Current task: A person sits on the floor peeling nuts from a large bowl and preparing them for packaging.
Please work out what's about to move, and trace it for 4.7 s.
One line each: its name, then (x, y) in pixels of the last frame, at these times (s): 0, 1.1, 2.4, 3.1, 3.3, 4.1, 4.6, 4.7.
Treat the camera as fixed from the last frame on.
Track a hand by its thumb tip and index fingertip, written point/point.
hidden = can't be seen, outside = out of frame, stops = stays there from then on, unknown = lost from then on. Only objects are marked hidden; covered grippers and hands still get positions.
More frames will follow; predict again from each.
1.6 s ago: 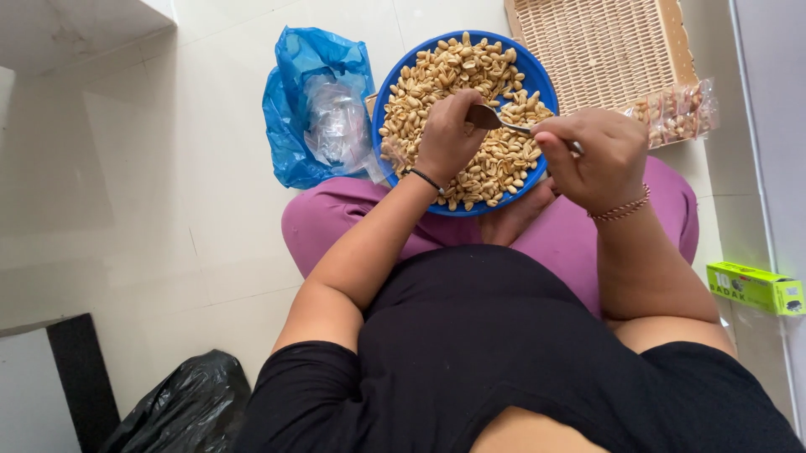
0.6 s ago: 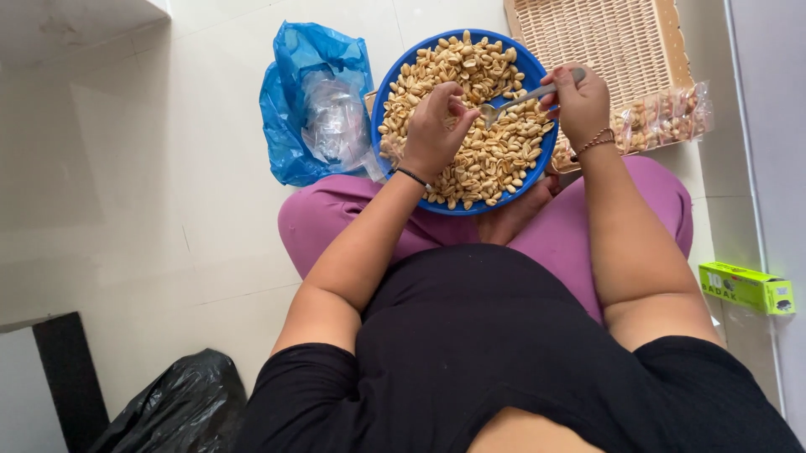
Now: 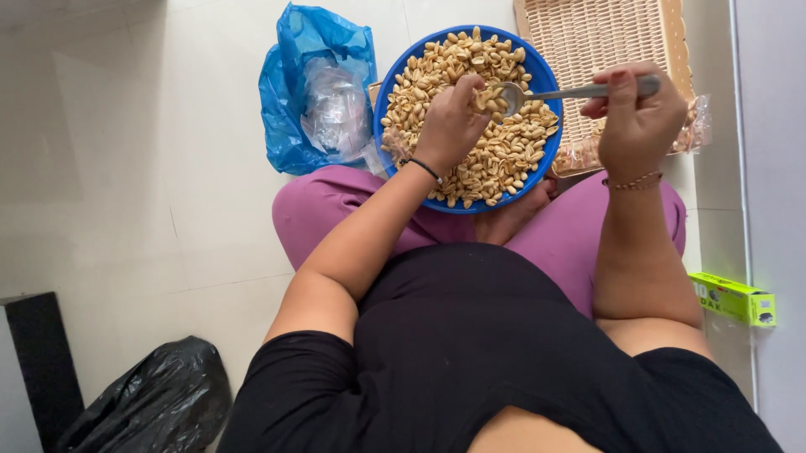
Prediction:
metal spoon: (560, 94) (512, 136) (524, 129) stops
small clear plastic peanut pouch: (476, 106) (460, 104) (486, 127) (488, 130) (487, 128) (496, 118) (489, 116) (488, 116)
left hand: (487, 112)/(481, 88) (450, 94)/(479, 68) (479, 119)/(484, 119) (485, 124)/(484, 121) (487, 130)/(485, 114) (483, 131)/(486, 117) stops
right hand: (619, 68)/(605, 78) (530, 189)/(517, 176) (496, 130)/(501, 116) (504, 118)/(504, 123) (500, 120)/(501, 119) (517, 121)/(524, 116) stops

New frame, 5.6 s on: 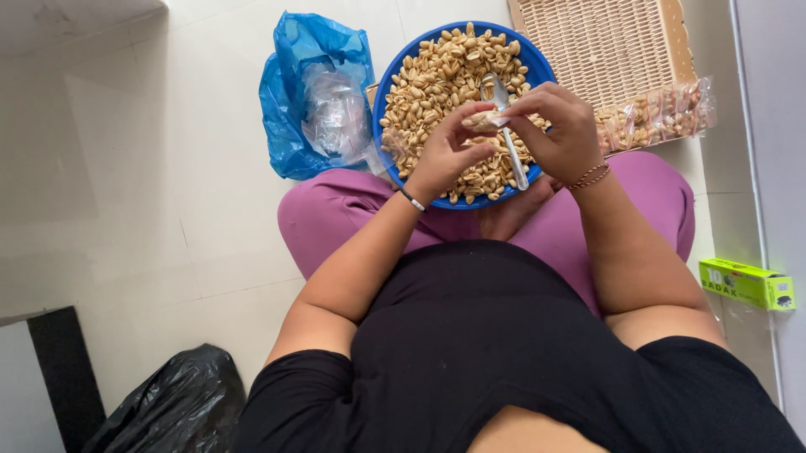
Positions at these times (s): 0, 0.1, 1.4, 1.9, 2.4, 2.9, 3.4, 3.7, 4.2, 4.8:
small clear plastic peanut pouch: (484, 121) (487, 125) (617, 119) (616, 117) (599, 119) stops
small clear plastic peanut pouch: (394, 142) (394, 142) (394, 142) (394, 142) (394, 142) (404, 133) (467, 139) (481, 125) (481, 129) (462, 132)
left hand: (489, 145)/(490, 108) (491, 142)/(489, 112) (355, 82)/(339, 62) (299, 61)/(296, 55) (385, 128)/(365, 141) (388, 145)/(385, 144) (450, 136)/(442, 111) (479, 129)/(473, 131) (473, 122)/(471, 126) (468, 135)/(464, 111)
right hand: (508, 121)/(509, 116) (513, 119)/(514, 115) (634, 116)/(626, 106) (639, 110)/(627, 108) (639, 69)/(643, 65) (607, 62)/(604, 57) (484, 133)/(482, 131) (489, 125)/(492, 122) (488, 125)/(488, 127) (477, 140)/(476, 138)

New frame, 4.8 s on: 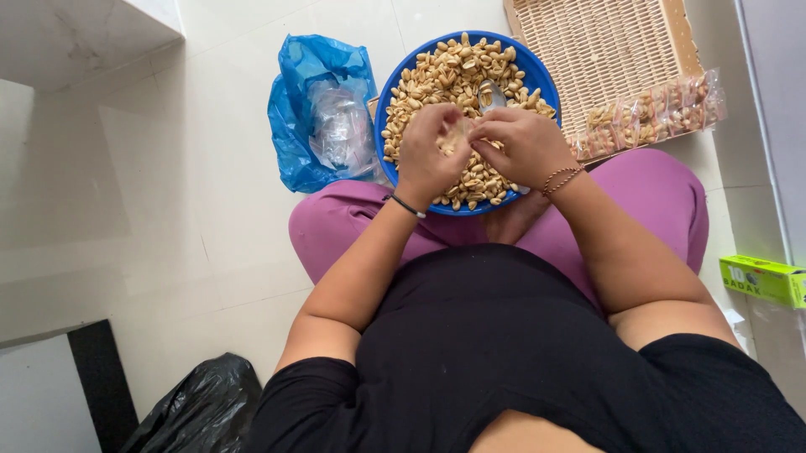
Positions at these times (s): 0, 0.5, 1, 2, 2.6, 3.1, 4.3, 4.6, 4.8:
metal spoon: (500, 120) (500, 120) (500, 120) (500, 120) (510, 124) (517, 125) stops
small clear plastic peanut pouch: (456, 136) (466, 136) (465, 150) (409, 130) (395, 87) (404, 88) (390, 91) (393, 86) (393, 84)
left hand: (467, 139)/(462, 116) (470, 143)/(470, 123) (481, 148)/(473, 140) (439, 117)/(425, 116) (429, 71)/(413, 74) (435, 77)/(424, 74) (424, 75)/(408, 82) (425, 74)/(414, 72) (425, 70)/(414, 68)
right hand: (477, 144)/(475, 141) (465, 154)/(464, 151) (473, 158)/(480, 155) (536, 189)/(521, 179) (564, 180)/(548, 173) (583, 118)/(591, 71) (553, 161)/(554, 147) (608, 49)/(611, 27) (612, 39)/(607, 42)

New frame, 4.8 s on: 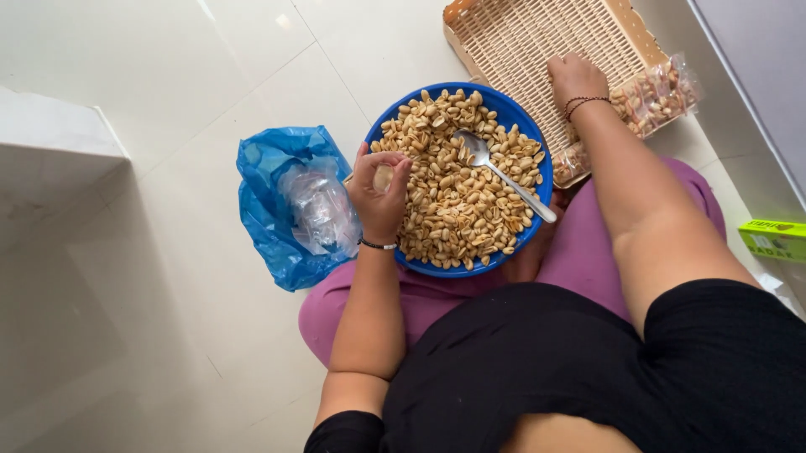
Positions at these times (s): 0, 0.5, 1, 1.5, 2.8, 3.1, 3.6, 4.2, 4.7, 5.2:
metal spoon: (505, 177) (505, 177) (501, 173) (511, 123) (478, 161) (496, 157) (549, 119) (513, 138) (532, 124) (503, 150)
small clear plastic peanut pouch: (383, 177) (388, 175) (392, 178) (397, 178) (435, 174) (436, 172) (409, 178) (419, 185) (426, 180) (437, 171)
left hand: (408, 160)/(398, 162) (415, 159)/(405, 163) (417, 159)/(407, 167) (421, 162)/(413, 165) (447, 175)/(435, 161) (450, 172)/(437, 164) (440, 177)/(421, 176) (448, 175)/(431, 176) (442, 172)/(429, 177) (447, 175)/(431, 172)
right hand: (560, 77)/(557, 80) (519, 99)/(535, 117) (533, 207)/(546, 188) (545, 97)/(536, 106) (499, 135)/(499, 136) (515, 129)/(524, 126) (614, 79)/(603, 91) (551, 99)/(543, 107) (592, 71)/(583, 77) (533, 120)/(537, 126)

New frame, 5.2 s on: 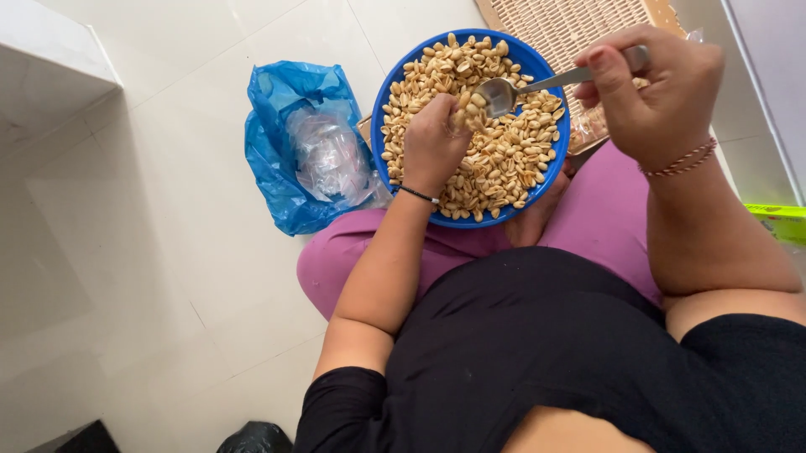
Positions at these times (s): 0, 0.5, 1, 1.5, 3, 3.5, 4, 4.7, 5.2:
metal spoon: (549, 83) (552, 89) (530, 113) (517, 118) (508, 123) (510, 110) stops
small clear plastic peanut pouch: (463, 115) (458, 118) (458, 123) (453, 123) (459, 122) (486, 123) (489, 134) (492, 142) (489, 145)
left hand: (474, 120)/(457, 115) (478, 120)/(460, 109) (473, 121)/(464, 111) (469, 121)/(462, 109) (473, 111)/(484, 75) (493, 125)/(490, 104) (499, 137)/(493, 122) (487, 135)/(492, 132) (487, 144)/(487, 136)
right hand: (589, 48)/(591, 57) (601, 59)/(598, 64) (570, 106)/(564, 105) (546, 128)/(544, 125) (524, 158)/(515, 136) (484, 142)/(495, 121) (499, 132)/(500, 124) (497, 138)/(499, 132) (495, 134)/(496, 136)

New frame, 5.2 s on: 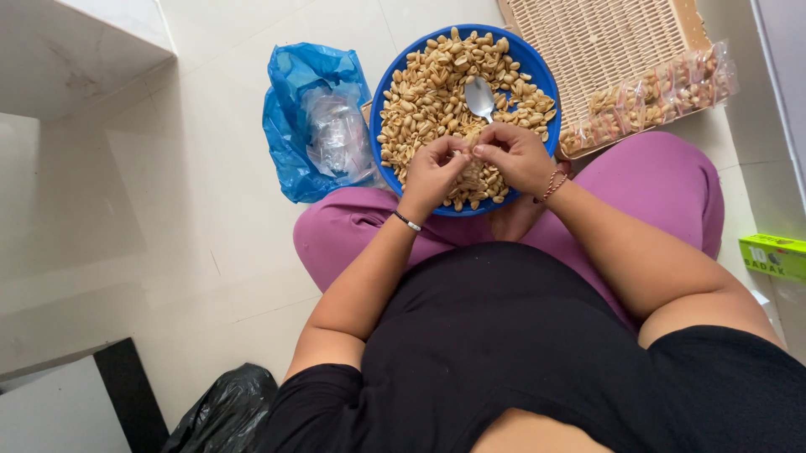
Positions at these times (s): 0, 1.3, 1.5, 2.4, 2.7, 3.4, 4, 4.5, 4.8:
small clear plastic peanut pouch: (470, 161) (463, 153) (462, 153) (470, 147) (476, 149) (482, 139) (469, 151) (610, 106) (600, 105)
left hand: (469, 159)/(470, 151) (461, 158)/(462, 148) (460, 157)/(460, 147) (475, 158)/(471, 140) (465, 142)/(465, 130) (472, 154)/(468, 135) (485, 165)/(478, 137) (374, 123)/(371, 111) (325, 119)/(323, 113)
right hand: (476, 151)/(478, 152) (476, 152)/(477, 148) (476, 151)/(477, 147) (478, 153)/(477, 127) (482, 161)/(469, 129) (480, 160)/(483, 130) (481, 148)/(489, 144) (615, 76)/(619, 86) (603, 90)/(604, 84)

